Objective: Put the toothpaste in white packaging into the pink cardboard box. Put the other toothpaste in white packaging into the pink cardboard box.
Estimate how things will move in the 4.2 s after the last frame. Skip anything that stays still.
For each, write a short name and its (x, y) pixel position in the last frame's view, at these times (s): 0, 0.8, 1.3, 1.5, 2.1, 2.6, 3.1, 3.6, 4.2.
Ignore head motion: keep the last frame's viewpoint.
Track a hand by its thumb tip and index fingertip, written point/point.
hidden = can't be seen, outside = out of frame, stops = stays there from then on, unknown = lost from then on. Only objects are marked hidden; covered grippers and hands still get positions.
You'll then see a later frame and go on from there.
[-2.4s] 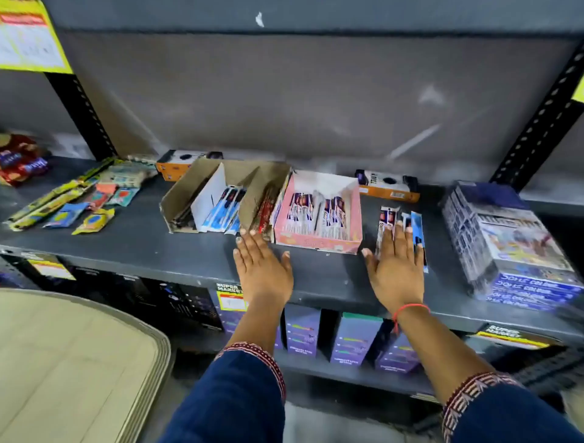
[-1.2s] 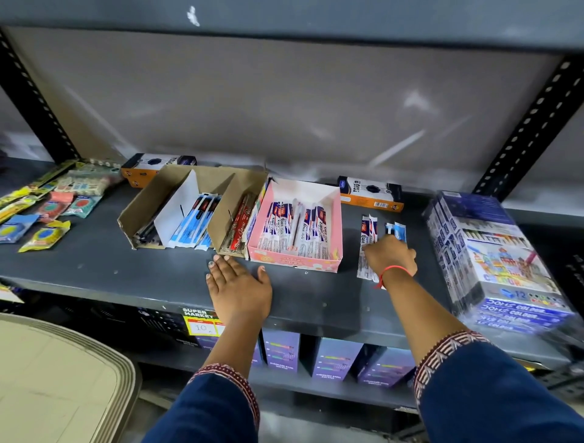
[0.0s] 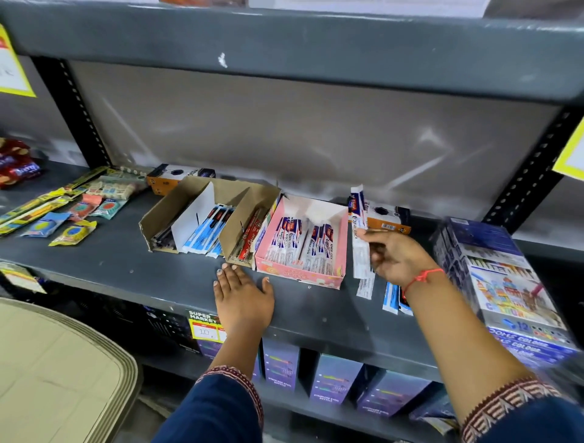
white toothpaste packet: (360, 232) (286, 256) (241, 237) (231, 231) (288, 234) (295, 241) (299, 239) hidden hidden
white toothpaste packet: (367, 279) (367, 279) (367, 279) (367, 279) (367, 279) (367, 279) (367, 279) (367, 279) (369, 266)
left hand: (263, 275)/(229, 261) (263, 276)/(228, 262) (242, 278)/(213, 261) (223, 272)/(194, 257) (218, 266)/(192, 250) stops
right hand: (353, 237)/(358, 234) (281, 265)/(287, 260) (243, 244)/(243, 237) (235, 239)/(234, 233) (294, 241)/(292, 238) (289, 245)/(295, 244) (300, 240)/(300, 244) (373, 266)/(378, 262) (368, 265)/(374, 264)

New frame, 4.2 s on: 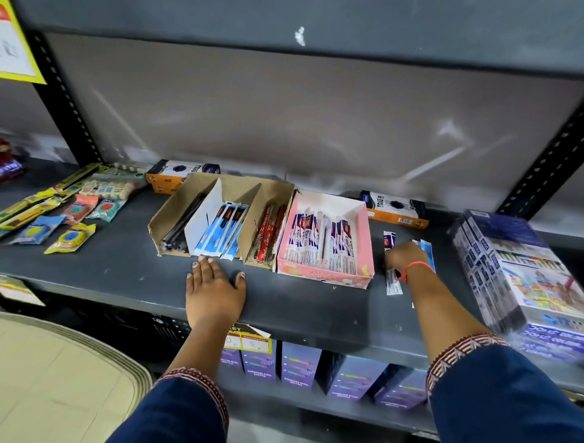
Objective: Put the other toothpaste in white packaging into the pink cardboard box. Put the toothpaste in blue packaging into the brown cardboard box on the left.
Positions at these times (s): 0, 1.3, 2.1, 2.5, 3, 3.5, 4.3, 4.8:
white toothpaste packet: (391, 262) (330, 251) (336, 241) (335, 228) (337, 242) hidden hidden hidden
blue toothpaste packet: (428, 258) (428, 258) (428, 258) (428, 258) (428, 258) (428, 258) (435, 271) (397, 238)
left hand: (238, 270)/(205, 254) (280, 283)/(247, 264) stops
right hand: (391, 261)/(395, 259) (322, 266)/(329, 263) (327, 257)/(332, 251) (335, 239)/(339, 232) (322, 245)/(326, 241) (382, 229)/(372, 229) (437, 287)/(430, 286) (420, 249)/(436, 239)

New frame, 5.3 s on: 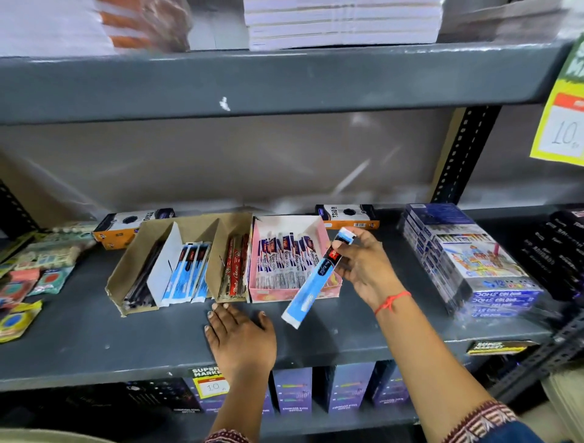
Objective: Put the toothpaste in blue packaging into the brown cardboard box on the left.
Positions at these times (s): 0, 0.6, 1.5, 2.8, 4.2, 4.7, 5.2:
blue toothpaste packet: (318, 278) (319, 280) (292, 264) (263, 272) hidden (195, 277) (197, 284)
left hand: (256, 310)/(219, 300) (257, 311)/(219, 300) (257, 309)/(219, 298) (255, 313)/(216, 299) (182, 320)/(149, 307) (176, 322)/(142, 309) (166, 322)/(126, 310)
right hand: (333, 247)/(340, 234) (315, 263)/(309, 247) (284, 251)/(285, 247) (261, 263)/(261, 257) unknown

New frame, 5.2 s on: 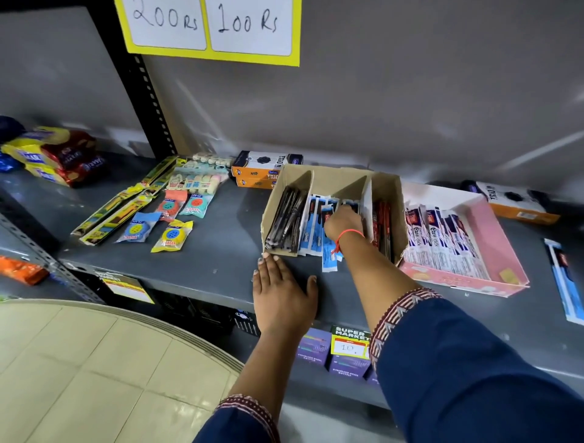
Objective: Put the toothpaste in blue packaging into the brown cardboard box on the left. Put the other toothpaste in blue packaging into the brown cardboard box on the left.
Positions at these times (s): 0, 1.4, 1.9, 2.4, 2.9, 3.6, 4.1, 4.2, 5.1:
blue toothpaste packet: (565, 280) (565, 280) (567, 276) (544, 273) (549, 279) (514, 251) (459, 244) (444, 242) (335, 224)
left hand: (310, 272)/(270, 249) (446, 314)/(393, 283) (467, 317)/(414, 285) (464, 316)/(412, 284) (466, 316)/(415, 283) (463, 317)/(412, 281) (460, 317)/(413, 280) (453, 315)/(412, 280) (281, 277)/(268, 269)
right hand: (339, 223)/(343, 215) (555, 271)/(533, 262) outside (583, 287)/outside (564, 295)/(570, 293) (523, 269)/(543, 267) (466, 264)/(467, 252) (456, 265)/(443, 248) (341, 234)/(332, 225)

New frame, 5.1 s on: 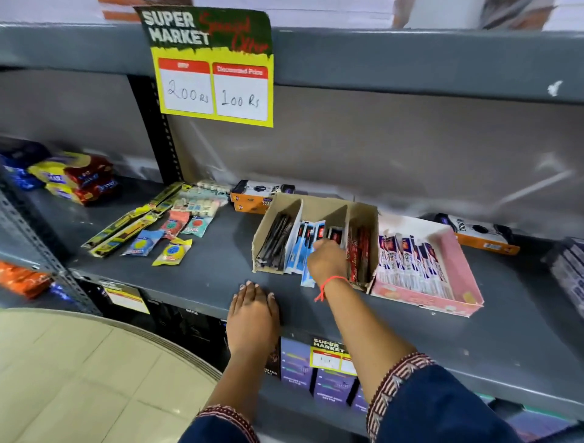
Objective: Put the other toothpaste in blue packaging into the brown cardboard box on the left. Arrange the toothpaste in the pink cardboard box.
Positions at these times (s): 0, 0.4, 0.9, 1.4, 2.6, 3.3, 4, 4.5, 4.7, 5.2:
blue toothpaste packet: (318, 247) (321, 244) (324, 250) (333, 251) stops
left hand: (268, 291)/(257, 286) (265, 285)/(243, 266) (267, 282)/(240, 262) (268, 282)/(240, 262) (268, 283)/(241, 262) (268, 282)/(241, 261) (315, 294)/(283, 275) stops
right hand: (322, 255)/(316, 247) (324, 251)/(328, 242) (322, 251)/(323, 248) (319, 260)/(315, 253) (292, 284)/(309, 260) (302, 284)/(313, 262) (366, 272)/(363, 263) (363, 307)/(360, 294) (367, 303)/(365, 292) (440, 272)/(430, 262)

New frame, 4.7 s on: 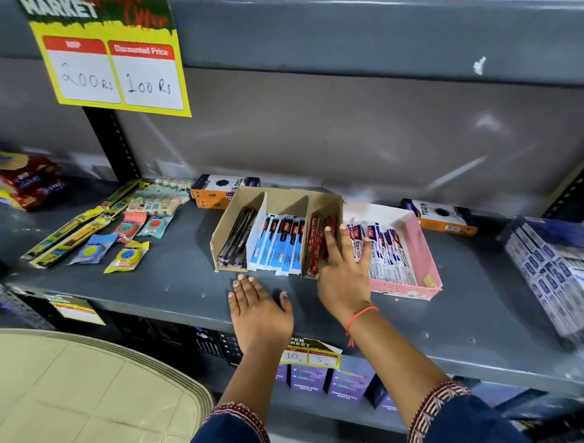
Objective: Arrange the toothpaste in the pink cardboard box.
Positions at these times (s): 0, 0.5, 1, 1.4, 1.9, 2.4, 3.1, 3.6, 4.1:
left hand: (279, 289)/(245, 272) (280, 290)/(246, 273) (306, 293)/(274, 272) (310, 298)/(274, 274) (308, 294)/(274, 273) (311, 296)/(275, 273) (311, 299)/(274, 273) (312, 298)/(275, 273) (304, 292)/(273, 273)
right hand: (331, 295)/(328, 283) (399, 259)/(390, 249) (386, 255)/(389, 248) (389, 248)/(388, 250) (374, 254)/(370, 250) (379, 253)/(375, 256) (394, 258)/(389, 255) (408, 256)/(403, 252) (427, 256)/(418, 251)

